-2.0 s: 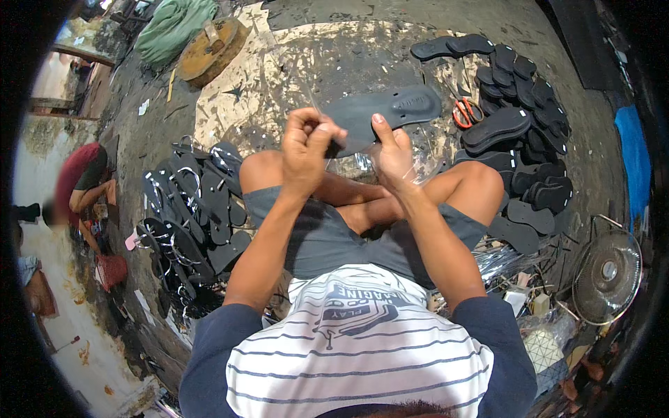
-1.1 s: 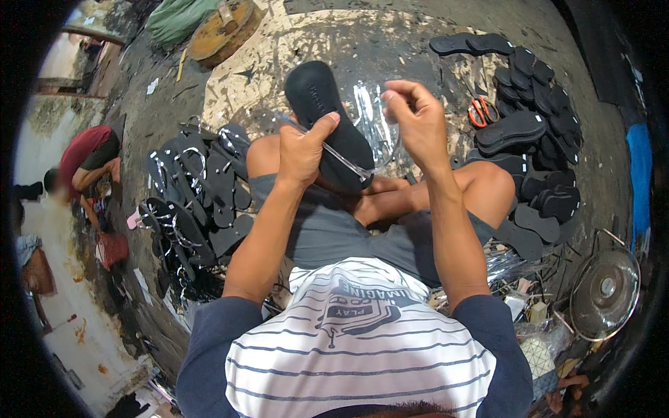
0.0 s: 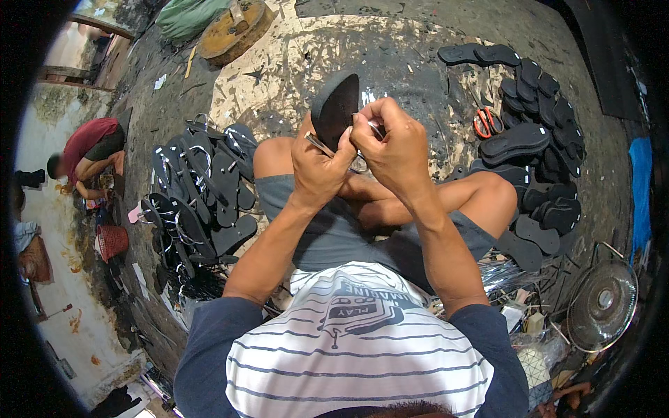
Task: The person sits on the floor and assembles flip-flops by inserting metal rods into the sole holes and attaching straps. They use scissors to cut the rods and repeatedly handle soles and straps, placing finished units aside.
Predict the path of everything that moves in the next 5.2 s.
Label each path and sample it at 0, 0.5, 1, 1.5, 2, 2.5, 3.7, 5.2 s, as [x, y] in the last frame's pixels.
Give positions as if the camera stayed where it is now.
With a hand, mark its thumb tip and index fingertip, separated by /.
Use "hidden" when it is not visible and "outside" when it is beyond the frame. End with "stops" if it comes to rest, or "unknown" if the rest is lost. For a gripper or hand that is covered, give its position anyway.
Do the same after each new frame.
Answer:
black flip-flop sole: [338, 117] [339, 113] [361, 130] [359, 132] [356, 116] hidden hidden hidden
clear shiny strap: [358, 167] [358, 159] [376, 163] [370, 142] hidden hidden hidden hidden
black flip-flop sole: [514, 141] [514, 141] [514, 141] [514, 141] [514, 141] [511, 147] [299, 217] [302, 217]
clear shiny strap: hidden hidden hidden hidden hidden hidden [378, 101] [423, 215]
left hand: [352, 135]/[346, 118] [350, 126]/[344, 114] [367, 143]/[360, 99] [354, 141]/[358, 117] [348, 140]/[338, 115] [136, 165]/[132, 147] [332, 117]/[329, 98] [293, 189]/[283, 152]
right hand: [357, 120]/[368, 117] [362, 118]/[369, 112] [367, 125]/[369, 125] [364, 137]/[369, 130] [354, 132]/[360, 126] [520, 147]/[517, 133] [380, 109]/[381, 104] [434, 377]/[450, 367]

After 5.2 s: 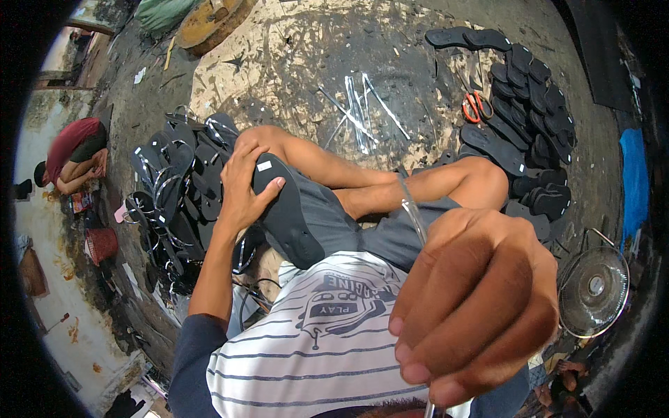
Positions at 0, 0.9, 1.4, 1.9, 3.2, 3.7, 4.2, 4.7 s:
black flip-flop sole: [285, 211] [300, 119] [315, 106] [322, 111] [363, 106] [320, 124] [320, 121] [321, 107]
clear shiny strap: [416, 219] [349, 153] [352, 119] hidden [400, 99] [356, 193] [355, 185] [344, 167]
left hand: [275, 181]/[263, 143] [311, 125]/[307, 103] [321, 124]/[314, 83] [327, 120]/[321, 79] [355, 147]/[358, 136] [303, 77]/[326, 71] [329, 109]/[330, 102] [338, 114]/[331, 104]
right hand: [431, 391]/[448, 384] [323, 135]/[336, 127] [335, 110]/[347, 105] [333, 112]/[344, 106] [378, 113]/[364, 114] [355, 121]/[347, 116] [359, 96]/[358, 92] [347, 106]/[350, 98]

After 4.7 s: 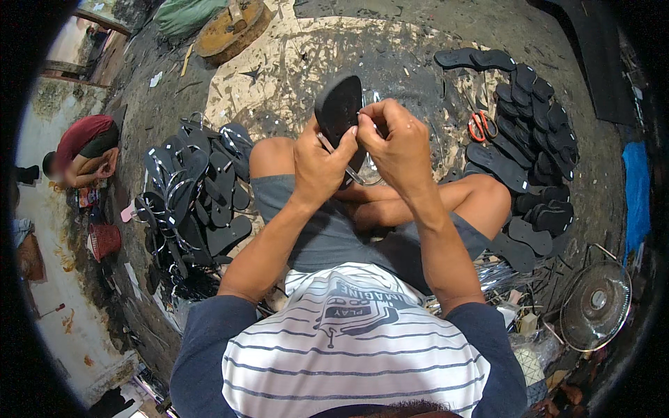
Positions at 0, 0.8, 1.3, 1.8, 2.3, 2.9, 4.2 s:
black flip-flop sole: [341, 120] [329, 99] [320, 109] [333, 86] [337, 86] [337, 98] [185, 217]
clear shiny strap: [358, 178] [352, 153] [340, 103] [348, 149] [354, 122] [361, 95] hidden
black flip-flop sole: [498, 166] [498, 166] [498, 166] [498, 166] [498, 166] [498, 166] [398, 126]
left hand: [355, 128]/[348, 118] [348, 127]/[325, 86] [331, 106]/[334, 85] [335, 115]/[329, 73] [338, 116]/[332, 74] [286, 104]/[302, 88] [294, 115]/[302, 102]
right hand: [363, 121]/[366, 114] [341, 126]/[347, 116] [339, 106]/[345, 100] [340, 107]/[350, 105] [347, 108]/[355, 102] [384, 120]/[387, 107] [413, 124]/[389, 115]

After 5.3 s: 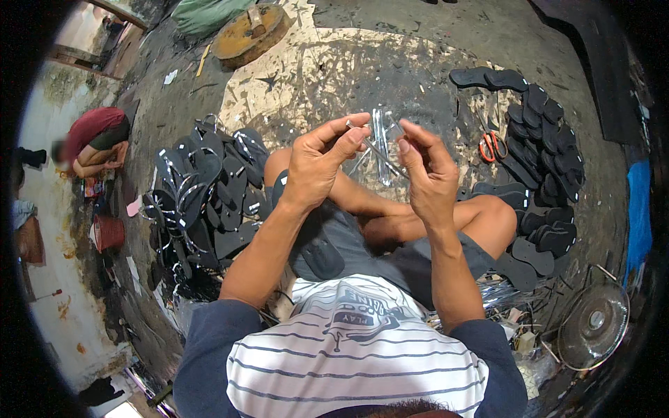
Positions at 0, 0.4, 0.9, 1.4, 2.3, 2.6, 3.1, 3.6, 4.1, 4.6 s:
black flip-flop sole: [308, 230] [308, 230] [308, 230] [311, 230] [350, 161] [371, 153] [363, 146] [367, 123] [394, 132] [358, 149]
clear shiny strap: [378, 154] [366, 147] [377, 152] [438, 245] [391, 194] [395, 174] [393, 115] [390, 68] [397, 128] [368, 204]
left hand: [360, 135]/[363, 118] [358, 147]/[362, 122] [325, 158]/[324, 132] [300, 208]/[293, 184] [354, 166]/[352, 144] [366, 165]/[367, 122] [370, 163]/[365, 121] [338, 130]/[340, 120] [382, 157]/[386, 141] [331, 103]/[348, 100]
right hand: [398, 147]/[397, 131] [382, 163]/[374, 141] [397, 181]/[398, 175] [452, 383]/[463, 373] [371, 172]/[382, 168] [373, 156]/[385, 154] [378, 148]/[385, 144] [399, 142]/[373, 148] [404, 136]/[390, 141] [384, 156]/[371, 148]

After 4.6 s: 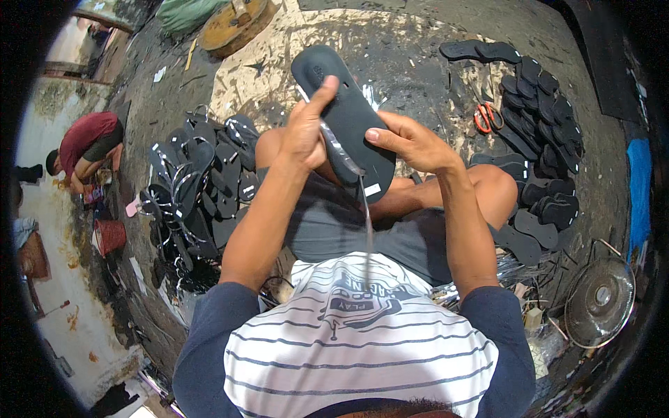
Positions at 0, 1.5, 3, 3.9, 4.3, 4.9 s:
black flip-flop sole: [345, 120] [344, 105] [383, 130] stops
clear shiny strap: [360, 176] [359, 162] [364, 127] [372, 123] stops
orange-handled scissors: [485, 111] [485, 111] [485, 109] [400, 121] stops
left hand: [314, 76]/[332, 74] [355, 111]/[355, 107] [371, 104]/[372, 101] [386, 108]/[387, 111] stops
right hand: [372, 125]/[358, 120] [364, 103]/[369, 93] [480, 115]/[496, 118] [395, 125]/[396, 149] [393, 125]/[397, 146] [396, 123]/[396, 143]

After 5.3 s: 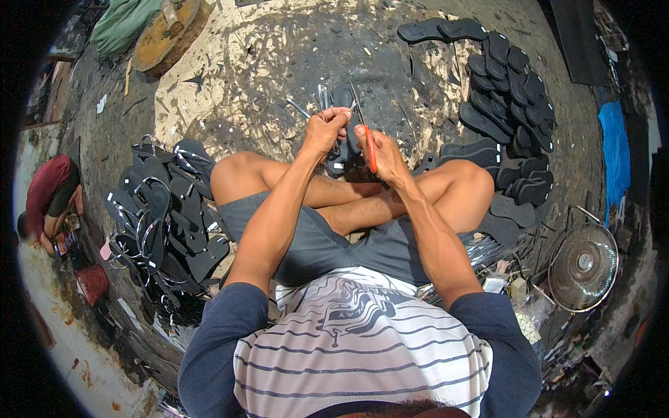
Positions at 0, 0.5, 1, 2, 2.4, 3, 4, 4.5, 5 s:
black flip-flop sole: [344, 136] [344, 136] [344, 136] [299, 118] [316, 157] [316, 148] [340, 157] [320, 142] hidden
clear shiny strap: [331, 131] [332, 128] [333, 137] [328, 143] [350, 209] [342, 199] [350, 171] [328, 159] hidden
orange-handled scissors: [365, 127] [365, 125] [397, 102] [412, 105] [418, 107] stops
left hand: [348, 113]/[350, 113] [347, 111]/[348, 111] [338, 105]/[342, 104] [291, 92]/[293, 86] [331, 147]/[328, 136] [337, 153]/[332, 140] [337, 158]/[339, 127] [288, 161]/[276, 133] [146, 203]/[139, 178]
right hand: [358, 129]/[363, 150] [358, 128]/[361, 147] [386, 105]/[395, 116] [371, 132]/[393, 115] [359, 146]/[365, 137] [353, 145]/[361, 136] [348, 159]/[356, 153] [336, 159]/[343, 143] [518, 179]/[531, 189]

